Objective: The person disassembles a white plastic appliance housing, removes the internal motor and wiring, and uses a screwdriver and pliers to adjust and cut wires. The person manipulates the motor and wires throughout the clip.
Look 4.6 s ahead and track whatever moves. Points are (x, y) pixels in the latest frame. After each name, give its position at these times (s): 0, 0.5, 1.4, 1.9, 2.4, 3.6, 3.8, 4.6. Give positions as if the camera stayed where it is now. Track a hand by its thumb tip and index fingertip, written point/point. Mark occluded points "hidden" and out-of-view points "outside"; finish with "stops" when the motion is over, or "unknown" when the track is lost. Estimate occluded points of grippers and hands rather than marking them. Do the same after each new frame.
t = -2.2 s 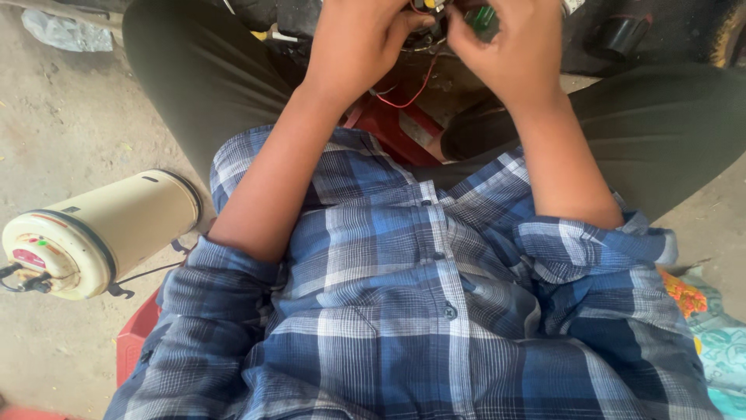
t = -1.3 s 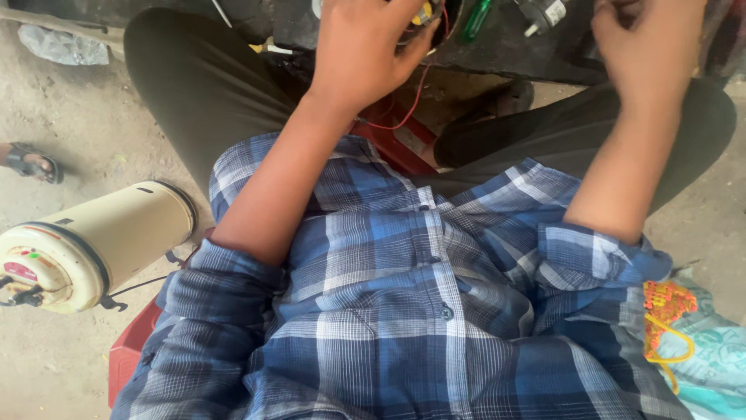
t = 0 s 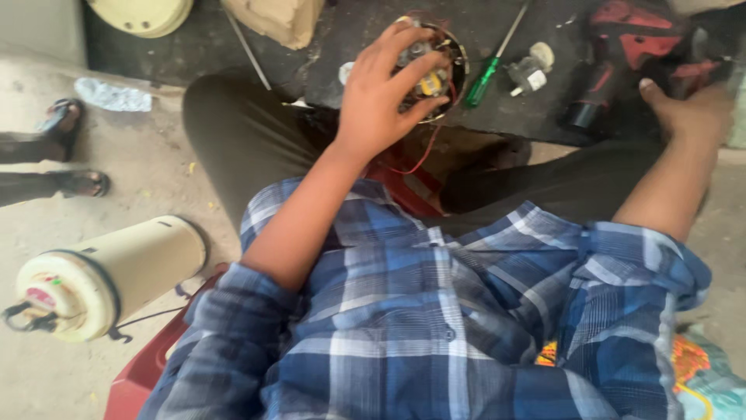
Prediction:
red-handled cutting pliers: (696, 72) (642, 83) (484, 114) (482, 117) (480, 113) (461, 115) (456, 116) (466, 119)
electric motor assembly with wires: (427, 75) (437, 70) (427, 72) (427, 71) (424, 72) (411, 77) stops
left hand: (440, 101)/(436, 61) (448, 98)/(451, 55) (434, 100)/(439, 57) (431, 99)/(438, 56) (429, 103)/(433, 58) (415, 95)/(406, 47) (412, 94)/(405, 49) (409, 93)/(400, 50)
right hand: (655, 76)/(711, 74) (676, 80)/(697, 70) (508, 153)/(507, 123) (509, 154)/(509, 136) (505, 154)/(505, 133) (455, 151)/(453, 131) (452, 156)/(445, 148) (465, 158)/(456, 130)

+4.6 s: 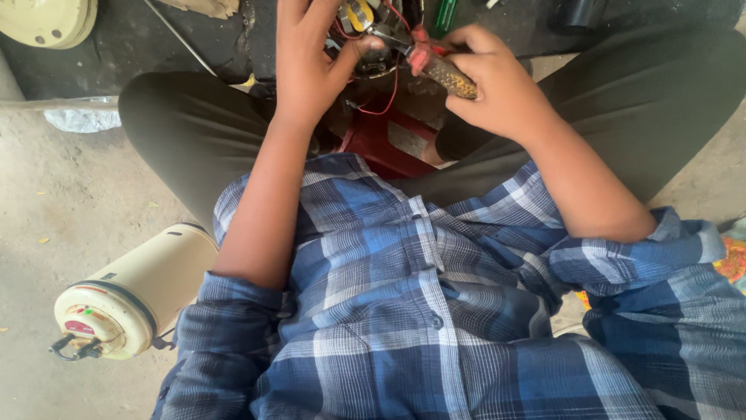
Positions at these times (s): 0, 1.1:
left hand: (373, 38)/outside (351, 36)/(337, 29)
right hand: (454, 99)/(437, 69) (454, 89)/(453, 67)

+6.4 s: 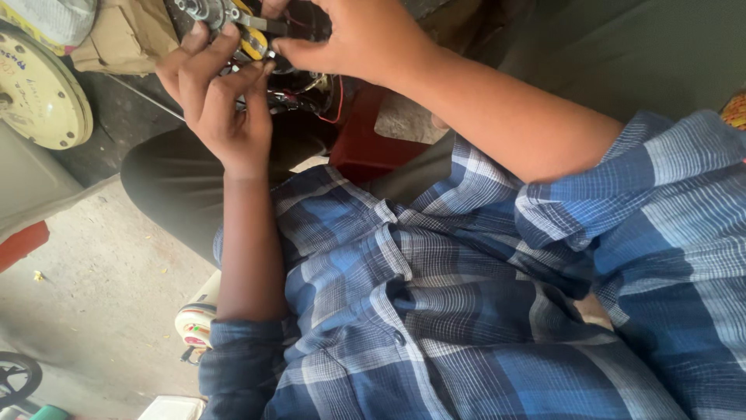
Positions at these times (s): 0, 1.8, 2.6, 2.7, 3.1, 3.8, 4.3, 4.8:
red-handled cutting pliers: hidden (384, 78) (367, 83) (365, 76) (338, 86) (348, 92) (377, 75) (375, 78)
electric motor assembly with wires: (266, 49) (321, 59) (308, 68) (310, 64) (295, 73) (257, 95) stops
left hand: (272, 63)/(259, 76) (306, 49)/(307, 51) (290, 52)/(290, 58) (288, 50)/(288, 56) unknown

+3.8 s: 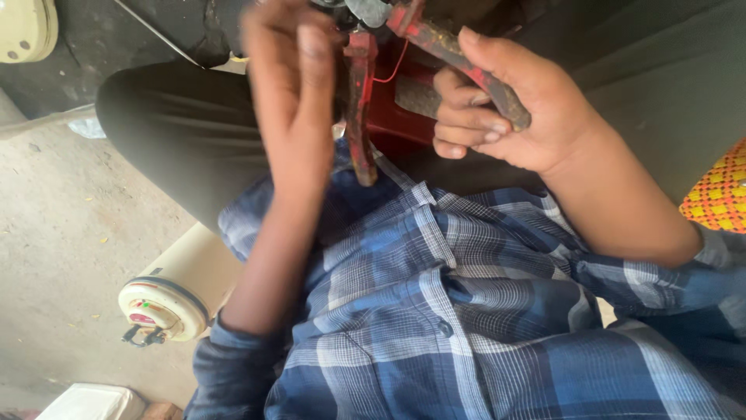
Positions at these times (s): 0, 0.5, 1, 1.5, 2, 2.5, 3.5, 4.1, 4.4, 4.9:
red-handled cutting pliers: (394, 47) (424, 36) (421, 39) (421, 36) (413, 41) (423, 40) (416, 32) (404, 42) (406, 45) (435, 62)
left hand: (320, 36)/(304, 11) (379, 50)/(390, 12) (373, 50)/(388, 17) (361, 32)/(385, 9) (356, 33)/(382, 10) (366, 40)/(390, 13) (355, 31)/(382, 9) (348, 36)/(370, 3) (348, 45)/(371, 8) (389, 76)/(379, 33)
right hand: (471, 32)/(496, 103) (492, 9)/(478, 75) (481, 5)/(456, 78) outside/(459, 63) (470, 8)/(416, 73) (495, 4)/(438, 67) outside/(446, 68) (469, 6)/(426, 64) (476, 11)/(424, 63) (489, 125)/(445, 61)

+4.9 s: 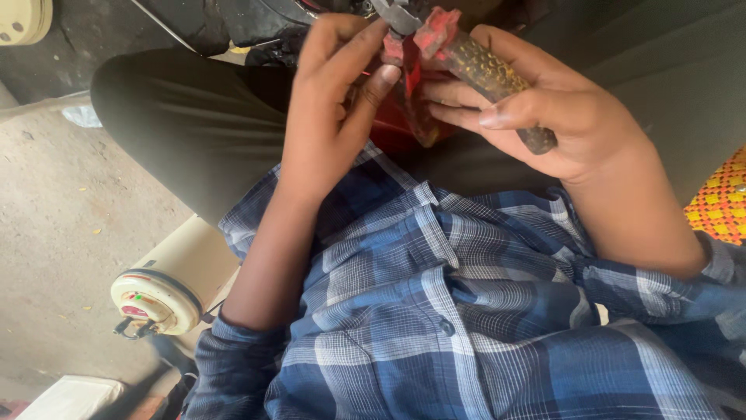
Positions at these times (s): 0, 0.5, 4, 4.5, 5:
red-handled cutting pliers: (441, 56) (512, 17) hidden hidden hidden
electric motor assembly with wires: (326, 7) (353, 6) outside stops
left hand: (392, 70)/(384, 25) outside outside outside outside
right hand: (493, 122)/(450, 56) (530, 111)/outside unknown

